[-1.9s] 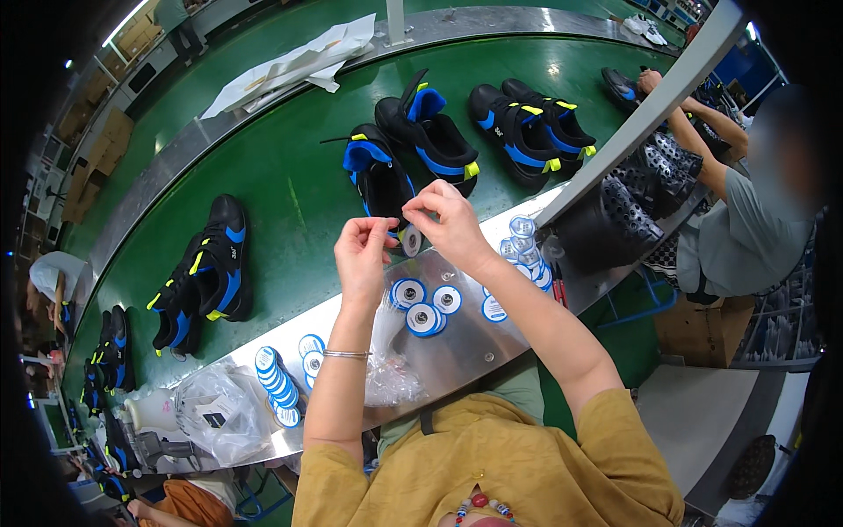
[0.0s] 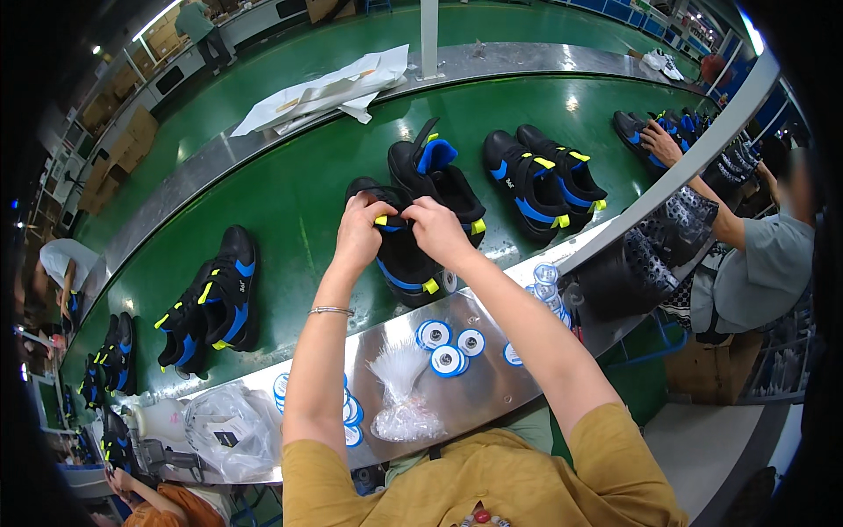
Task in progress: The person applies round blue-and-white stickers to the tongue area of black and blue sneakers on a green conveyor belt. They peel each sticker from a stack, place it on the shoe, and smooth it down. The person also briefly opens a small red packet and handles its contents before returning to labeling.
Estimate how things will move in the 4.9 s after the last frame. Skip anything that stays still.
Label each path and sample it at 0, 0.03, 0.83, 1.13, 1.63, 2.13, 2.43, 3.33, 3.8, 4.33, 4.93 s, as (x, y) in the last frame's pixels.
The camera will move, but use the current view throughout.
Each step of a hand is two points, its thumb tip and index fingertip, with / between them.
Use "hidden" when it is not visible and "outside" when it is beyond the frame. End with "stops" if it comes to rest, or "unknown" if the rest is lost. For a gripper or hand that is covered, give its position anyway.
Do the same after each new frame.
black and blue sneaker: (399, 250) (399, 251) (392, 240) (391, 232) (399, 225) (399, 234) (390, 236) (354, 249) (324, 251) stops
black and blue sneaker: (439, 187) (439, 187) (439, 187) (439, 187) (439, 187) (439, 187) (439, 187) (421, 198) (415, 224) (408, 230) (407, 236)
left hand: (370, 227)/(391, 207) (371, 226)/(390, 205) (378, 242)/(365, 220) (401, 257)/(371, 222) (404, 262)/(375, 219) (408, 275)/(386, 227) (406, 276)/(378, 230) (342, 256)/(330, 241) (393, 213)/(373, 194) (383, 227)/(372, 206) (386, 238)/(384, 227)
right hand: (418, 219)/(408, 213) (414, 221)/(406, 216) (406, 233)/(389, 224) (415, 245)/(397, 230) (450, 261)/(435, 239) (437, 243)/(423, 224) (429, 254)/(410, 229) (432, 240)/(430, 216) (424, 215)/(440, 196) (424, 226)/(422, 209) (420, 222)/(405, 224)

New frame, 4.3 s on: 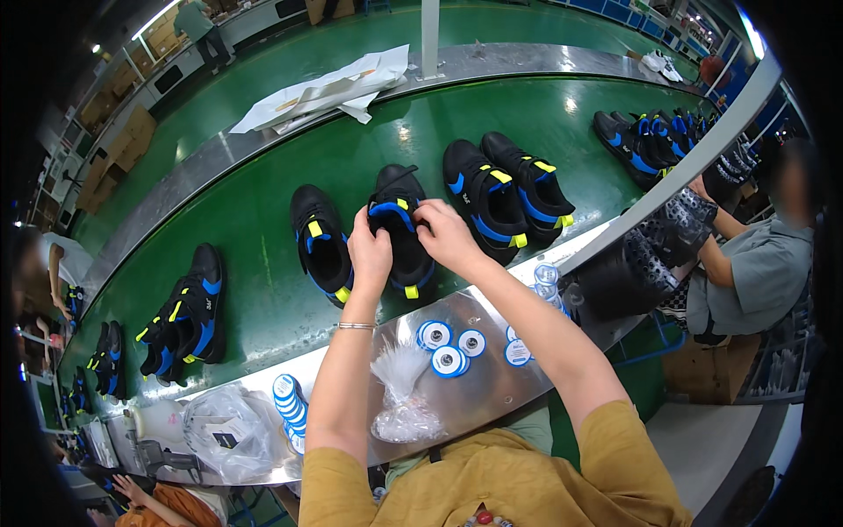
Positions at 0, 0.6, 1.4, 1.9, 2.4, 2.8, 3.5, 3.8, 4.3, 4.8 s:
black and blue sneaker: (402, 233) (401, 239) (394, 242) (389, 241) (374, 245) (367, 248) (383, 255) stops
round blue-and-white tag: (447, 360) (447, 360) (447, 360) (447, 360) (447, 360) (447, 360) (447, 360) (447, 360) (447, 360) (468, 344)
left hand: (377, 229)/(365, 208) (379, 241)/(378, 229) (375, 248)/(366, 227) (366, 256)/(374, 241) (347, 282)/(353, 266) (341, 284)/(347, 267) (355, 286)/(349, 266) (417, 353)/(405, 327) (419, 375)/(407, 342) (467, 346)/(463, 330)
right hand: (419, 228)/(416, 211) (414, 224)/(398, 226) (390, 249)/(379, 229) (413, 201)/(415, 188) (404, 245)/(401, 242) (390, 267)/(395, 264) (441, 336)/(440, 326) (435, 335)/(436, 333) (468, 287)/(471, 293) (526, 286)/(524, 287)

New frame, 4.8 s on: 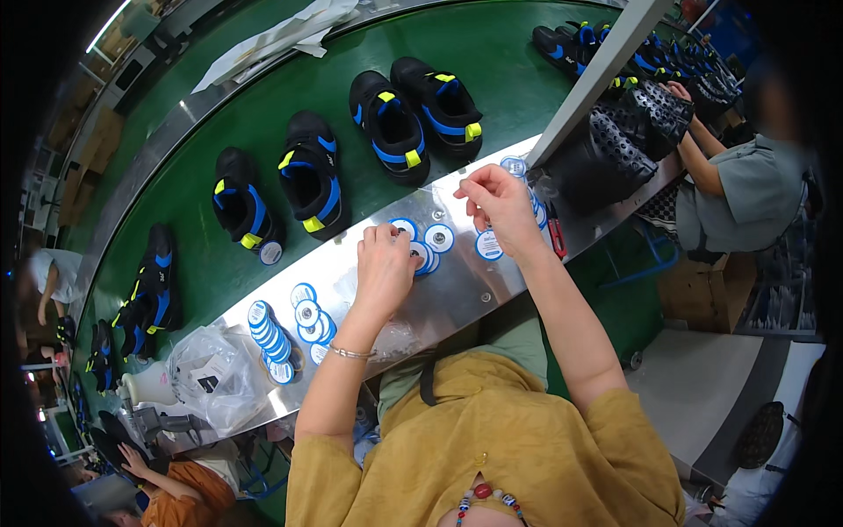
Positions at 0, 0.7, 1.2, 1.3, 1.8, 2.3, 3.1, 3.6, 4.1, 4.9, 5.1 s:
round blue-and-white tag: (416, 256) (423, 249) (418, 236) (417, 231) (428, 226) (422, 202) (412, 165) (404, 176) (398, 183) (390, 191) (396, 196)
left hand: (415, 258)/(407, 241) (418, 240)/(407, 238) (426, 225)/(420, 224) (426, 221)/(424, 224) (423, 211)/(418, 211) (400, 172)/(399, 172) (380, 163)/(382, 165) (391, 167)/(390, 171) (379, 176)/(380, 161) (379, 185)/(372, 162) (375, 187)/(365, 168)
right hand: (464, 186)/(463, 187) (447, 238)/(450, 239) (436, 220)/(440, 222) (436, 218)/(440, 218) (433, 209)/(429, 208) (436, 169)/(438, 170) (417, 154)/(413, 153) (407, 159)/(404, 156) (388, 166)/(392, 165) (383, 179)/(387, 177) (403, 176)/(403, 175)

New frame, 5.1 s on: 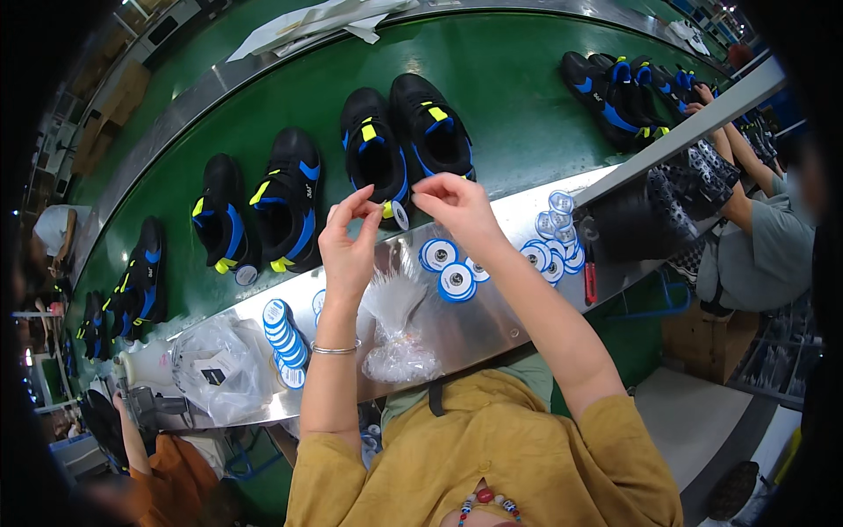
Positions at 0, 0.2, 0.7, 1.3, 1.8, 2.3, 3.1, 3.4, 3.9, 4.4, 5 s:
round blue-and-white tag: (456, 279) (456, 279) (456, 279) (456, 279) (474, 270) (478, 264) (505, 278) (521, 271) (570, 315) (629, 338) (673, 366)
left hand: (379, 212)/(371, 189) (372, 219)/(364, 198) (414, 301)/(398, 271) (443, 290)/(435, 259) (472, 271)/(465, 255) (475, 258)/(469, 251) (488, 264)/(490, 268) (502, 280)/(495, 278) (529, 321)/(523, 308) (518, 345)/(515, 319) (508, 345)/(511, 311)
right hand: (412, 204)/(413, 202) (407, 248)/(417, 245) (403, 253)/(405, 252) (540, 218)/(538, 219) (565, 239)/(563, 241) (519, 263)/(518, 266) (512, 274)/(512, 274) (517, 286)/(517, 281) (569, 311)/(565, 311) (629, 334)/(626, 337) (676, 362)/(674, 363)

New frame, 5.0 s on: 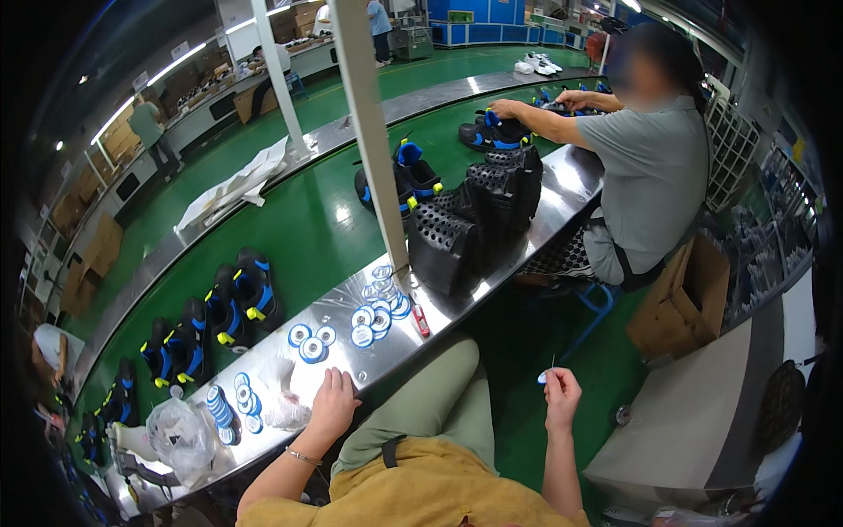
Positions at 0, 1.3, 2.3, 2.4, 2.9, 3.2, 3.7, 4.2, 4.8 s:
round blue-and-white tag: (544, 377) (424, 359) hidden hidden hidden hidden hidden hidden (464, 340)
left hand: (357, 403)/(345, 377) (372, 400)/(362, 374) (353, 223)/(335, 177) (380, 186)/(356, 142) (414, 145)/(416, 144) (412, 148)/(412, 147) (404, 158)/(403, 156) (406, 168)/(400, 154) (356, 260)/(357, 246)
right hand: (549, 371)/(546, 373) (430, 355)/(427, 356) (507, 400)/(505, 402) (523, 324)/(521, 327) (543, 180)/(540, 181) (490, 390)/(488, 390) (462, 440)/(461, 438) (499, 419)/(497, 421) (466, 336)/(464, 337)

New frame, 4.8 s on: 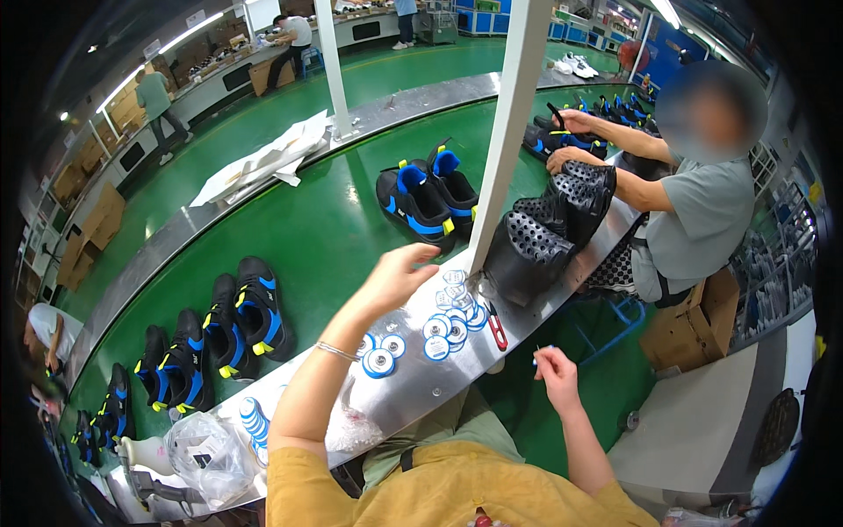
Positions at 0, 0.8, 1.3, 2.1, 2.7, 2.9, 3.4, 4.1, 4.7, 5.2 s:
black and blue sneaker: (414, 206) (407, 205) (386, 212) (357, 207) stops
round blue-and-white tag: (537, 361) hidden hidden (419, 253) (403, 261) (399, 264) (385, 272) (377, 280) (372, 287) (367, 289)
left hand: (437, 268)/(434, 251) (439, 239)/(433, 220) (389, 258)/(380, 257) (384, 267)/(386, 267) (378, 269)/(381, 273) (370, 269)/(372, 273) (383, 259)/(386, 261) (362, 268)/(366, 258) (365, 277)/(367, 254) (364, 278)/(364, 256)
right hand: (538, 357)/(536, 358) (462, 313)/(461, 311) (406, 267)/(409, 268) (405, 266)/(407, 266) (393, 273)/(395, 271) (391, 270)/(394, 268) (385, 250)/(387, 247) (373, 260)/(374, 260) (366, 272)/(367, 271) (364, 276)/(368, 274)

